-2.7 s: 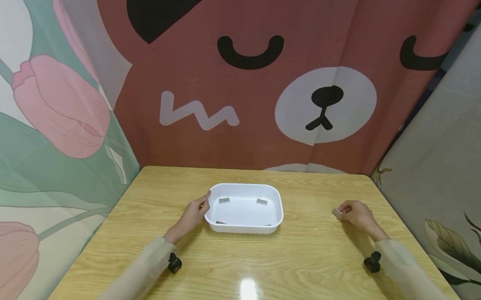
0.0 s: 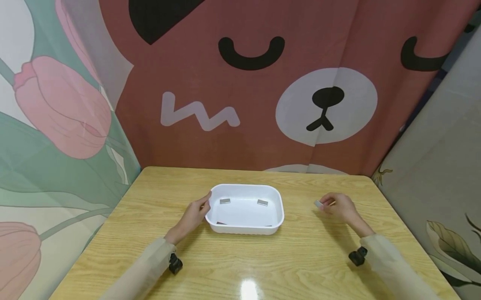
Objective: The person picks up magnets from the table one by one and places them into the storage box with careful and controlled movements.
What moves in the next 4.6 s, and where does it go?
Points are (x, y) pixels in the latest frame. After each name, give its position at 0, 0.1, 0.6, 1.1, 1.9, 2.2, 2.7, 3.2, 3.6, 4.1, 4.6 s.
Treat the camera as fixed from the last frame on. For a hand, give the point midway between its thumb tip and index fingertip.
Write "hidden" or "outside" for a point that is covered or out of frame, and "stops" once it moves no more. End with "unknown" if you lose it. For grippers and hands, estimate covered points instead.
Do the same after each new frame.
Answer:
small silver rectangular magnet: (319, 204) (317, 203) (312, 200) (306, 198) (298, 195) (293, 196) (287, 195) (279, 195) (272, 196) (269, 196) (263, 198)
right hand: (324, 205) (323, 204) (317, 200) (310, 199) (302, 196) (297, 197) (289, 196) (283, 197) (277, 197) (273, 197) (268, 200)

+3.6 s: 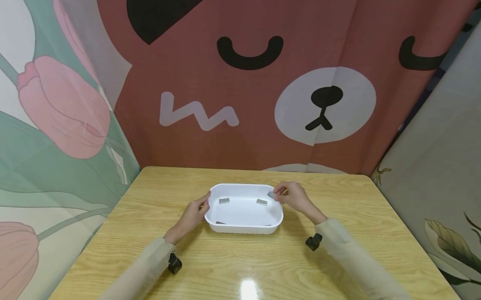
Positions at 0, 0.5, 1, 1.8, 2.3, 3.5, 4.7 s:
small silver rectangular magnet: (271, 195) (268, 195) (263, 198) (254, 204) (250, 206) (244, 212) (243, 212)
right hand: (276, 196) (272, 196) (267, 200) (259, 205) (255, 207) (248, 212) (246, 213)

